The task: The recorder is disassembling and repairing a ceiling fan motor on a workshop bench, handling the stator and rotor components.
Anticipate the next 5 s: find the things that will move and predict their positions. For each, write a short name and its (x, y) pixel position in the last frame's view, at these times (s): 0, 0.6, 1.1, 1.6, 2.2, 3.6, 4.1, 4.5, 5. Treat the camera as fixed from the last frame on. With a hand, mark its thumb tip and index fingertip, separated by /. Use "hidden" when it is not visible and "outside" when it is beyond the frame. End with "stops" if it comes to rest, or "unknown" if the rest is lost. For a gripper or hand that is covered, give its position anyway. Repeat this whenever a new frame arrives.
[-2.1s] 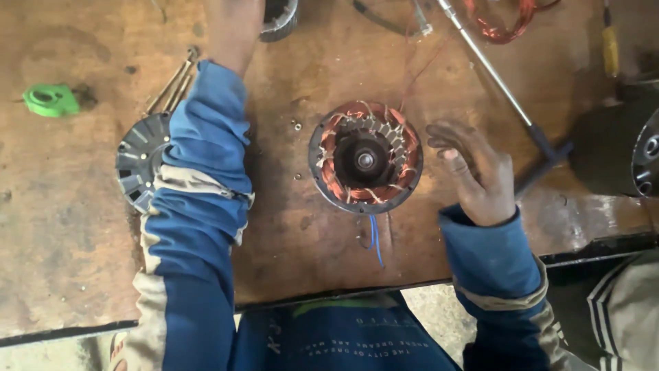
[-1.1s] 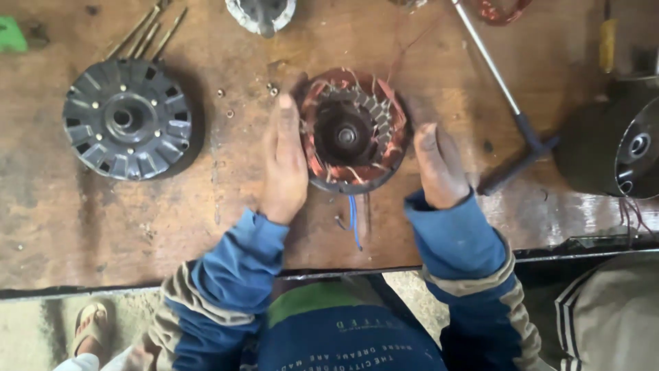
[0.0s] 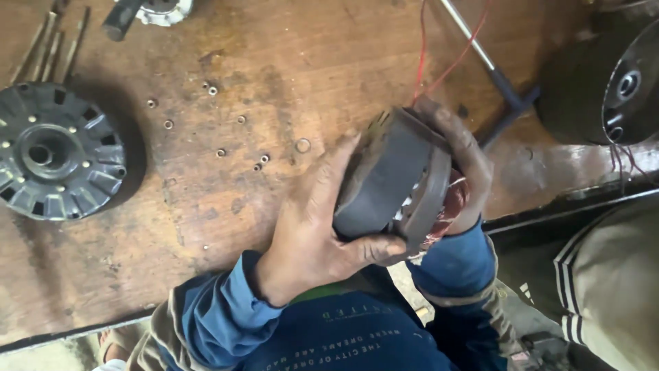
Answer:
copper-wound stator with lead wires: (432, 201) (415, 208) (406, 230) (405, 222) (413, 210) (361, 211) (345, 220) (337, 219) (307, 245)
dark motor housing cup with sticker: (381, 173) (373, 164) (365, 171) (360, 174) (365, 187) (334, 186) (325, 189) (315, 191) (303, 206)
oval coil of copper wire: outside outside (465, 11) (456, 13) (466, 27) (443, 36) (435, 37) (443, 36) (439, 46)
left hand: (401, 256)/(356, 140) (381, 232)/(344, 129) (380, 227)/(354, 130) (383, 214)/(331, 153) (403, 261)/(336, 167) (334, 240)/(305, 157) (341, 243)/(305, 161) (326, 245)/(297, 165) (311, 262)/(273, 161)
right hand: (420, 177)/(437, 122) (442, 155)/(432, 139) (396, 193)/(411, 175) (388, 184)/(399, 169) (389, 200)/(406, 160) (419, 197)/(428, 108) (385, 225)/(361, 136) (386, 219)/(375, 139) (356, 249)/(340, 167)

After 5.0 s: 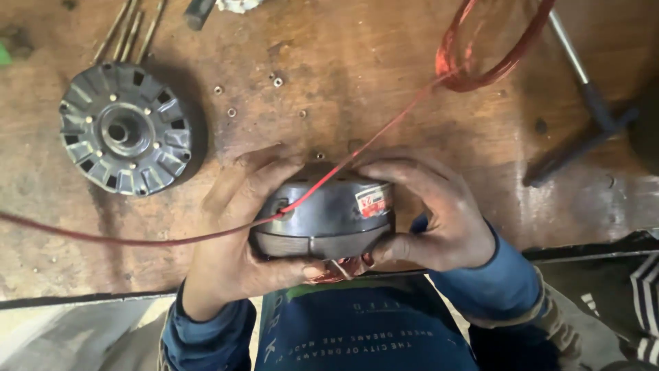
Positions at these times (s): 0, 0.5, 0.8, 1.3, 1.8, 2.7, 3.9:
copper-wound stator with lead wires: (324, 248) (326, 258) (330, 254) (321, 258) (328, 258) (337, 254) (343, 230)
dark motor housing cup with sticker: (324, 206) (325, 216) (328, 215) (318, 220) (324, 220) (333, 218) (333, 168)
oval coil of copper wire: (494, 36) (466, 31) (473, 12) (464, 52) (487, 73) stops
left hand: (324, 270)/(292, 161) (327, 280)/(298, 187) (331, 277)/(301, 185) (328, 281)/(297, 191) (331, 276)/(303, 187) (338, 282)/(311, 190) (323, 214)/(304, 152)
right hand: (374, 260)/(366, 169) (391, 249)/(374, 167) (447, 88)/(430, 42) (488, 83)/(502, 78) (388, 144)/(381, 81) (368, 264)/(370, 168) (370, 242)/(385, 206)

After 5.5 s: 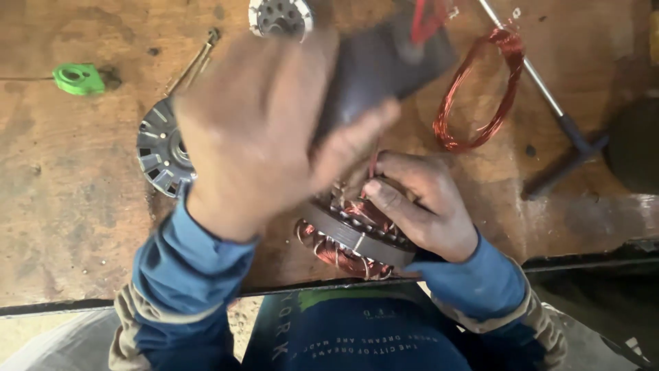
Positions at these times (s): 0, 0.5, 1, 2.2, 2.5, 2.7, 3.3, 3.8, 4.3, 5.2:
copper-wound stator with lead wires: (356, 236) (361, 229) (356, 217) (379, 163) (359, 154) (354, 160) (353, 146) (346, 177) (361, 176) (349, 191)
dark motor housing cup with sticker: (379, 70) (293, 40) (326, 6) (286, 70) (210, 138) (204, 165) (230, 204) (213, 181) (230, 167) (300, 179)
left hand: (372, 126)/(320, 55) (220, 24)/outside (283, 72)/outside (225, 63)/(198, 8) (130, 166)/(134, 143) (113, 208)/(129, 184) (116, 261)/(123, 259) (101, 231)/(122, 225) (150, 200)/(150, 197) (327, 206)/(273, 187)
right hand: (368, 185)/(358, 188) (369, 179)/(360, 179) (383, 154)/(369, 165) (417, 91)/(405, 89) (499, 149)/(521, 111) (425, 197)/(392, 183) (401, 184)/(377, 172) (395, 191)/(379, 147) (408, 176)/(411, 134) (363, 210)/(358, 163)

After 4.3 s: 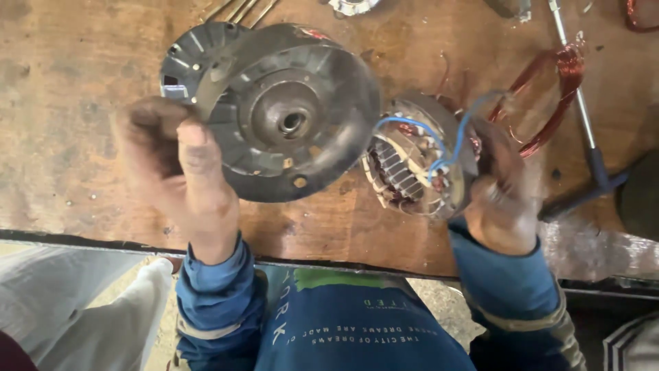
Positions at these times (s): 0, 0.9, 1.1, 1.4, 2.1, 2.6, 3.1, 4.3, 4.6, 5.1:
copper-wound stator with lead wires: (420, 157) (409, 171) (410, 163) (413, 158) (419, 155) (421, 157) (405, 178) (430, 219) (410, 218) (388, 200)
dark motor housing cup with sticker: (288, 111) (359, 145) (358, 148) (363, 139) (374, 140) (354, 137) (337, 122) (398, 185) (354, 138) (319, 129)
left hand: (188, 130)/(181, 123) (381, 183)/(325, 147) (368, 214)/(317, 135) (374, 209)/(329, 144) (387, 215)/(344, 140) (368, 188)/(324, 131) (341, 157)/(298, 106) (383, 271)/(347, 185) (300, 146)/(287, 95) (333, 169)/(316, 130)
right hand: (478, 171)/(481, 122) (422, 197)/(417, 140) (412, 202)/(413, 136) (421, 195)/(427, 133) (427, 183)/(430, 123) (450, 190)/(436, 138) (431, 143)/(440, 101) (449, 211)/(469, 190) (410, 162)/(421, 145) (386, 171)/(379, 157)

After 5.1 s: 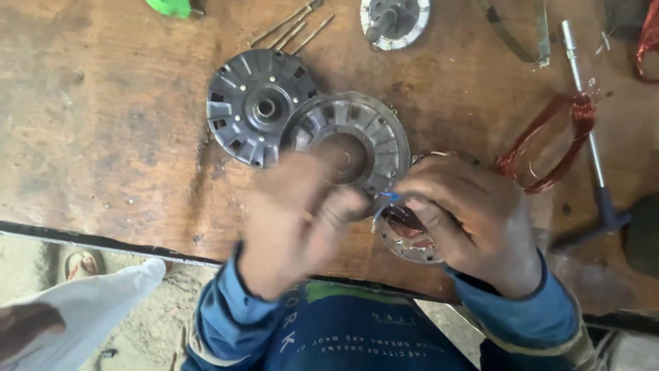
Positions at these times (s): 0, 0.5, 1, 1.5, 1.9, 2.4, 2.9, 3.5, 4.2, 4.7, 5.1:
copper-wound stator with lead wires: (412, 227) (430, 210) (495, 238) (527, 205) (533, 185) (455, 255) (482, 242) (470, 219) (476, 195) (481, 210) (484, 208)
dark motor housing cup with sticker: (345, 153) (345, 153) (345, 153) (428, 184) (465, 192) (470, 211) (439, 145) (432, 127) (463, 115) (438, 124) (439, 146)
left hand: (363, 194)/(346, 156) (379, 226)/(376, 207) (366, 146)/(373, 128) (379, 157)/(375, 140) (435, 197)/(417, 144) (451, 258)/(453, 187) (405, 98)/(393, 69) (390, 76)/(394, 66) (463, 152)/(439, 93) (435, 125)/(393, 85) (438, 187)/(409, 134)
right hand: (410, 198)/(404, 184) (425, 216)/(414, 191) (511, 232)/(511, 216) (500, 207)/(512, 198) (448, 199)/(463, 180) (461, 226)/(479, 206) (481, 130)/(500, 116) (450, 104)/(450, 96) (474, 120)/(490, 105) (480, 142)/(496, 150) (539, 172)/(542, 165)

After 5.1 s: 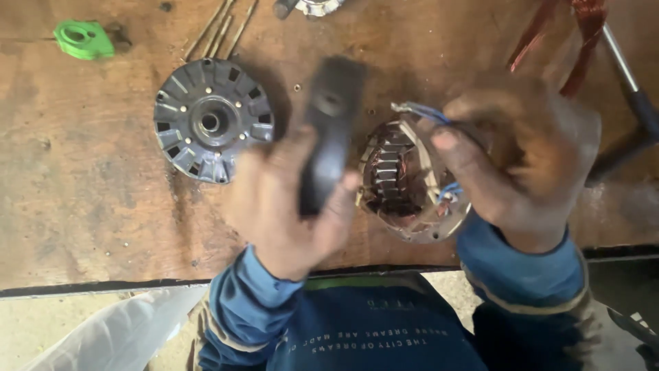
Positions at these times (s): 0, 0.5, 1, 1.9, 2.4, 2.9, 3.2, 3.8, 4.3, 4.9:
copper-wound stator with lead wires: (414, 177) (428, 182) (434, 181) (398, 185) (395, 175) (382, 198) (363, 195) (368, 164) (369, 186) (376, 184)
dark motor housing cup with sticker: (329, 134) (365, 161) (306, 142) (282, 179) (290, 165) (303, 175) (294, 178) (298, 162) (311, 176) (316, 178)
left hand: (348, 175)/(295, 133) (378, 209)/(343, 169) (257, 136)/(244, 122) (277, 204)/(243, 191) (297, 203)/(251, 187) (317, 218)/(263, 190) (311, 214)/(264, 187) (298, 221)/(278, 159) (340, 234)/(282, 176) (339, 233)/(284, 178)
right hand: (446, 127)/(451, 116) (453, 162)/(452, 148) (593, 211)/(592, 145) (512, 179)/(501, 134) (379, 250)/(374, 193) (369, 295)/(376, 186) (355, 280)/(347, 197) (363, 253)/(359, 183) (360, 269)/(358, 193) (447, 201)/(456, 182)

